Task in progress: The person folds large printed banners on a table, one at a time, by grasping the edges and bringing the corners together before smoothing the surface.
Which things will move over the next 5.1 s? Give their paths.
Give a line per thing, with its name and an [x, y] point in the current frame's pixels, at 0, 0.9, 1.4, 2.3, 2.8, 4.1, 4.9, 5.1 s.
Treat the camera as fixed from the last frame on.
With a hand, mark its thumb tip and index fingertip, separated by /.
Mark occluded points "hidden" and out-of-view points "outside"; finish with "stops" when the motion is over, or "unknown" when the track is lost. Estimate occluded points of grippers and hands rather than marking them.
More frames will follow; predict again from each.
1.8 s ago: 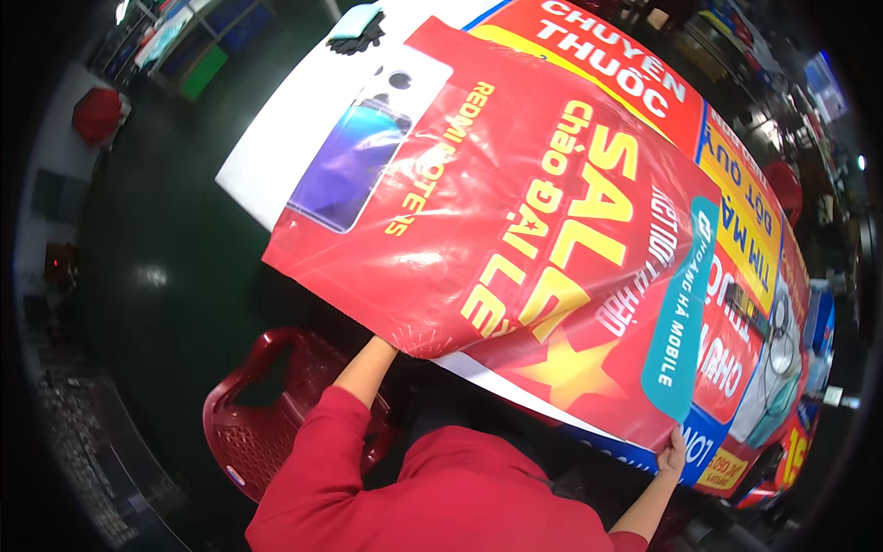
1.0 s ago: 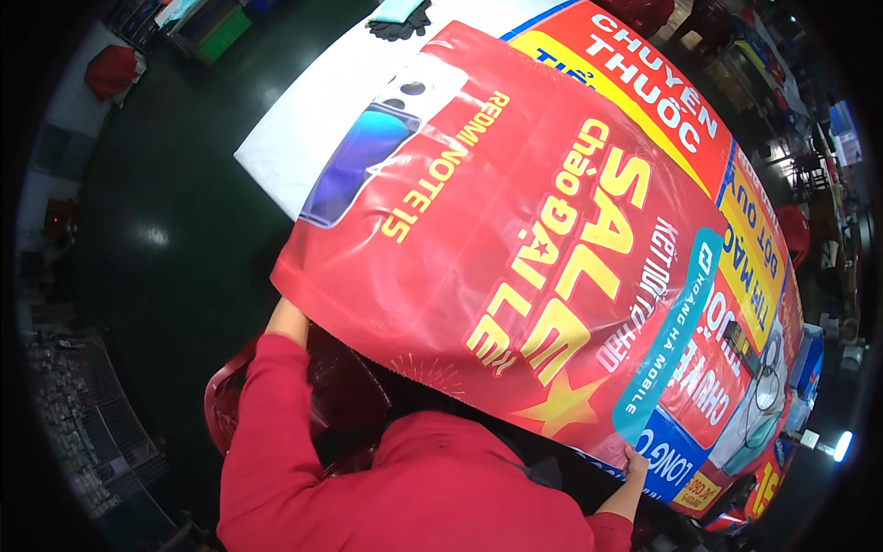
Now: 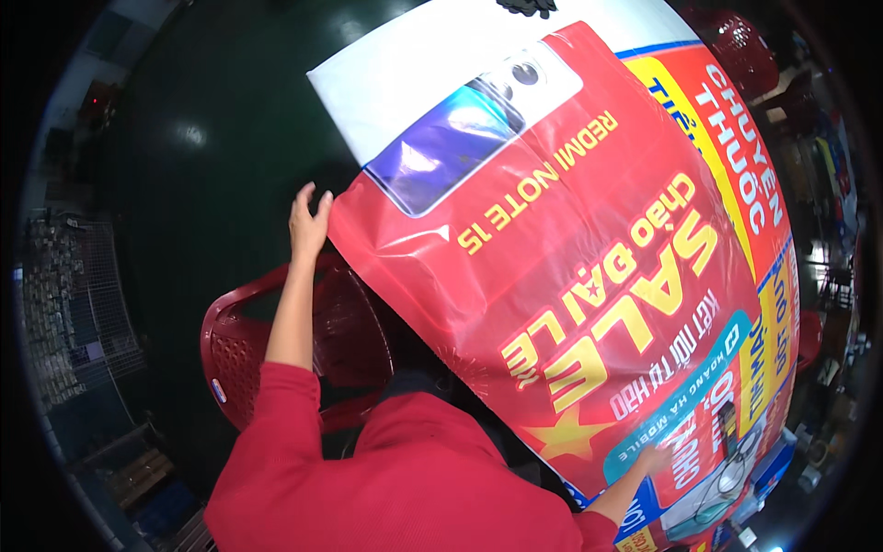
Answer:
red and teal phone sale banner: [559, 269] [547, 217] [569, 229] [595, 234] [608, 238] [616, 170] [585, 208] [590, 205]
left hand: [327, 196]/[311, 183] [395, 154]/[394, 132] [461, 92]/[451, 73] [430, 142]/[429, 118] [462, 174]/[460, 150] [517, 87]/[532, 110] [501, 138]/[500, 118] [533, 128]/[546, 104]
right hand: [652, 440]/[667, 444] [571, 162]/[585, 139] [613, 405]/[632, 401] [606, 423]/[607, 432] [625, 417]/[620, 416] [476, 185]/[496, 132] [621, 271]/[645, 270] [642, 284]/[663, 290]

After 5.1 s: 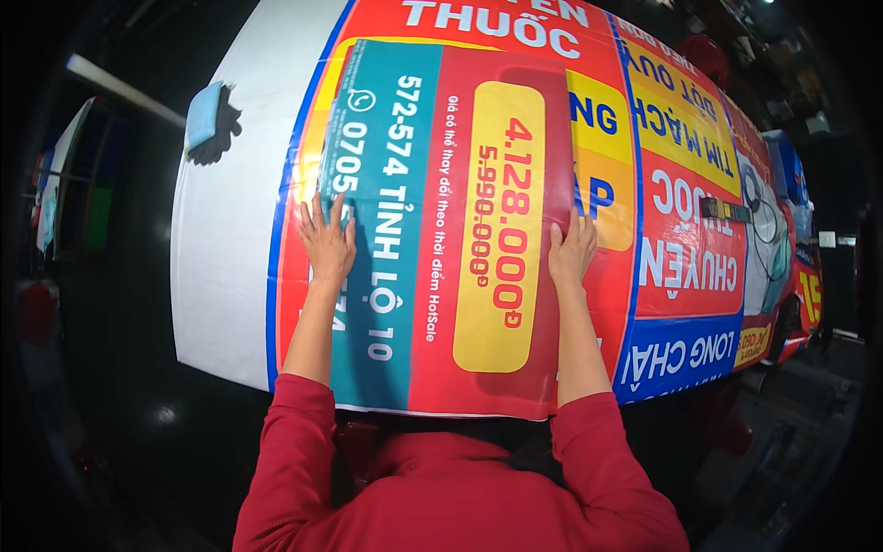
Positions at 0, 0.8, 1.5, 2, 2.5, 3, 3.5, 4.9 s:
red and teal phone sale banner: [448, 228] [439, 213] [342, 90] [382, 233] [377, 235] [329, 282] [227, 286] [210, 271]
left hand: [347, 223]/[334, 197] [314, 187]/[323, 190] [150, 225]/[158, 205] [279, 300]/[284, 300] [288, 300]/[285, 293] [268, 355]/[261, 347] [279, 374]/[271, 373] [328, 382]/[329, 378]
right hand: [554, 227]/[575, 209] [552, 204]/[548, 208] [558, 193]/[548, 164] [505, 282]/[507, 285] [507, 268]/[506, 286] [471, 261]/[472, 270] [297, 187]/[299, 157] [592, 248]/[593, 252]

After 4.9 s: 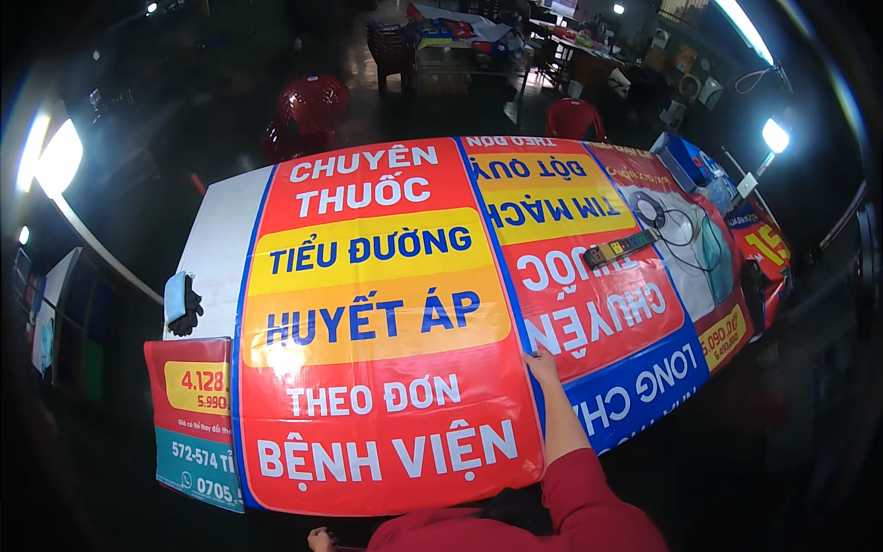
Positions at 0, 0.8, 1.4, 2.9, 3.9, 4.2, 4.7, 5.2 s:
pharmacy banner reading TIỂU ĐƯỜNG, HUYẾT ÁP: [375, 304] [399, 330] [428, 333] [405, 346] [405, 360] [582, 547] outside hidden
left hand: [321, 527]/[322, 525] [272, 449]/[273, 441] [280, 334]/[270, 336] [223, 327]/[230, 327] [379, 105]/[403, 121] [657, 154]/[663, 173] [759, 303]/[756, 307] unknown
right hand: [522, 356]/[527, 359] [591, 399]/[585, 403] [643, 432]/[636, 430] [594, 316]/[592, 324] unknown

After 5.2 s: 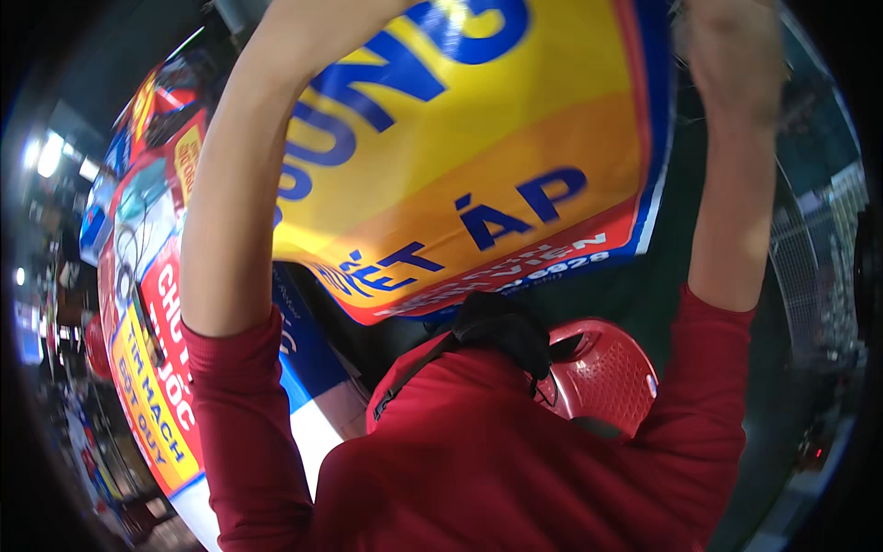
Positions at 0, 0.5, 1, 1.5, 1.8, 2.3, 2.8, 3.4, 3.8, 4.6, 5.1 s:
pharmacy banner reading TIỂU ĐƯỜNG, HUYẾT ÁP: [469, 166] [356, 188] [398, 214] [205, 411] [262, 446] [302, 464] [292, 472] [307, 469] [315, 457] [281, 477] [316, 504]
left hand: outside [275, 68]/[285, 51] [286, 114]/[300, 106] outside/[192, 544] outside outside outside [439, 539]/[429, 542] [430, 499]/[422, 502] [295, 425]/[285, 435] outside/[383, 535]
right hand: outside [583, 260]/[592, 259] [590, 315]/[596, 315] [346, 291]/[317, 299] [328, 371]/[321, 388] [348, 391]/[339, 405] [267, 317]/[262, 308] [272, 314]/[265, 305] [285, 302]/[286, 292] [138, 461]/[141, 454] outside

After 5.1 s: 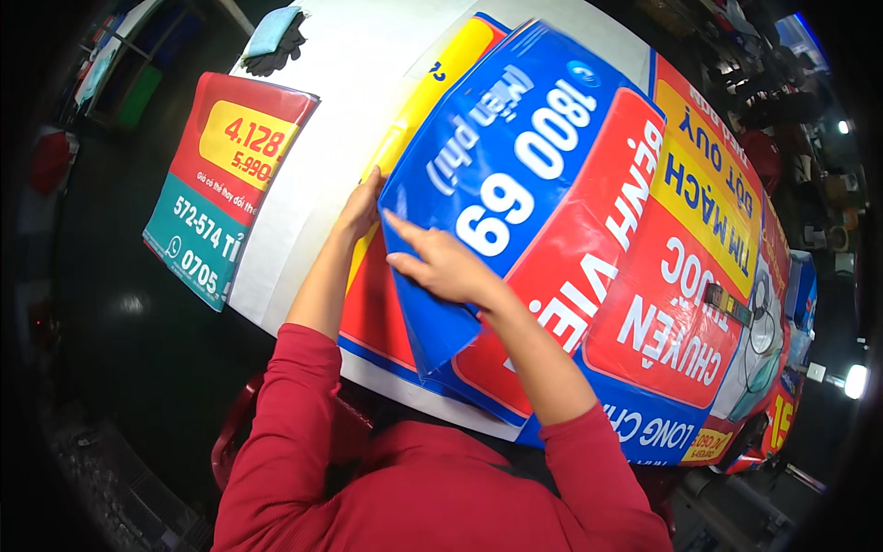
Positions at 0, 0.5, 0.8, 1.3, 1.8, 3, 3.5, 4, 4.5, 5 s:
pharmacy banner reading TIỂU ĐƯỜNG, HUYẾT ÁP: [517, 221] [487, 219] [489, 215] [487, 215] [531, 131] [331, 194] [185, 191] [179, 157] [225, 174] [225, 174]
left hand: [376, 166]/[400, 179] [377, 184]/[368, 180] [372, 175]/[366, 153] [397, 137]/[370, 121] outside [214, 252]/[217, 242] [149, 315]/[158, 306] [152, 290]/[156, 295] [123, 267]/[100, 265] [487, 432]/[488, 417]
right hand: [393, 258]/[391, 211] [438, 234]/[448, 214] [588, 238]/[610, 227] [599, 255]/[610, 258] [753, 172]/[740, 164] [546, 243]/[537, 253] [366, 82]/[385, 94] [375, 67]/[394, 75] [465, 227]/[493, 201] [534, 503]/[544, 503]

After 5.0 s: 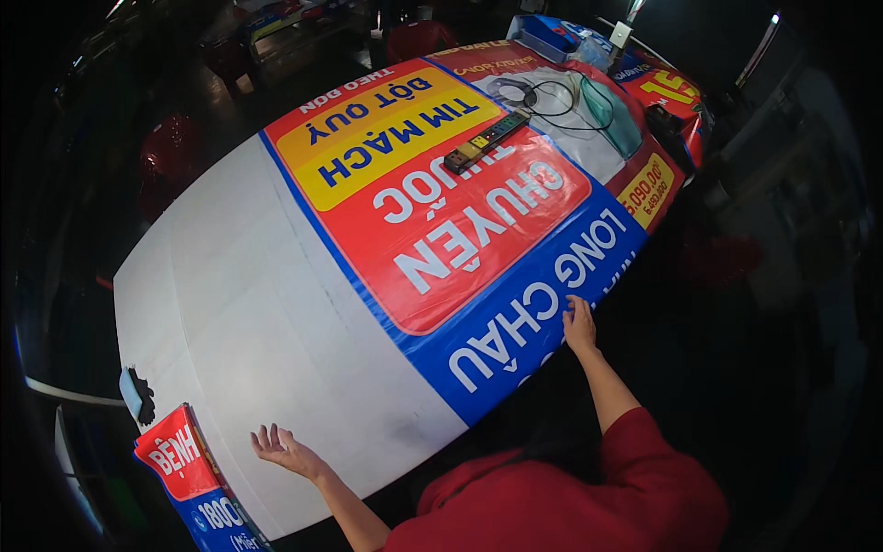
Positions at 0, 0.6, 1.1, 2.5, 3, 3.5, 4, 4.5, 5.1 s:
pharmacy banner reading TIM MẠCH, ĐỘT QUỴ: [428, 186] [428, 186] [428, 186] [428, 186] [449, 187] [442, 202] [448, 196] [438, 195] [431, 175]
black power strip with colored sockets: [486, 141] [486, 141] [486, 141] [544, 78] stops
left hand: [277, 433]/[252, 433] [458, 262]/[462, 253] [529, 199]/[522, 188] [533, 204]/[527, 193] [533, 202]/[527, 191] [353, 306]/[344, 317] [346, 284]/[352, 293] [341, 286]/[349, 290] [335, 247]/[343, 249]
right hand: [567, 313]/[570, 298] [609, 262]/[607, 260] [546, 115]/[544, 107] [599, 83]/[606, 86] [559, 153]/[558, 148] [571, 156]/[574, 157] [576, 144]/[579, 147] [562, 142]/[561, 146] [564, 129]/[558, 134]

